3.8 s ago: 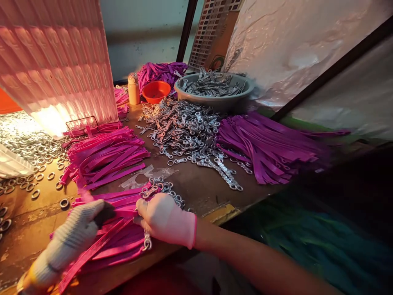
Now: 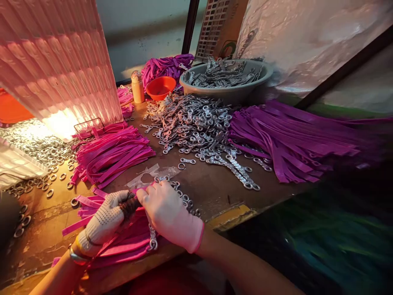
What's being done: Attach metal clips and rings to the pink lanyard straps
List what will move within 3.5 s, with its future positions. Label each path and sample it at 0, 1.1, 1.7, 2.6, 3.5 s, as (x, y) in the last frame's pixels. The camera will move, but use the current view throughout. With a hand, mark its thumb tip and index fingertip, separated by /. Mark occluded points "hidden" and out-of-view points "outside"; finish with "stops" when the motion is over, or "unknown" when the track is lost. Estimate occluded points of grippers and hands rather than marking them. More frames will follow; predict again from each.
metal clip: (188, 161) (188, 161) (186, 160) (137, 200) hidden
pink lanyard strap: (131, 193) (121, 199) (92, 204) stops
pink lanyard strap: hidden hidden (137, 202) (132, 210) (133, 205)
left hand: (140, 198)/(135, 212) (98, 215)/(105, 213) (123, 196)/(126, 184) (131, 209)/(134, 196) (134, 208)/(127, 218)
right hand: (147, 198)/(144, 198) (142, 222)/(152, 214) (188, 162)/(185, 161) (132, 209)/(131, 198) (138, 209)/(136, 213)

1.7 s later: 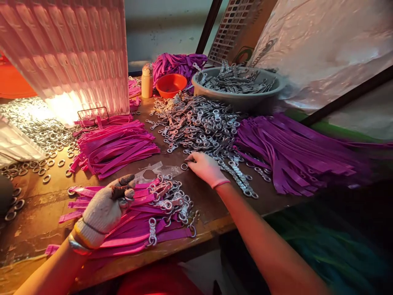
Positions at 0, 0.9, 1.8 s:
metal clip: (190, 160) (144, 195) hidden
left hand: (126, 189)/(130, 177) (137, 203)/(140, 190) (140, 202)/(130, 211)
right hand: (192, 162)/(189, 161) (140, 203)/(137, 192) (143, 203)/(140, 207)

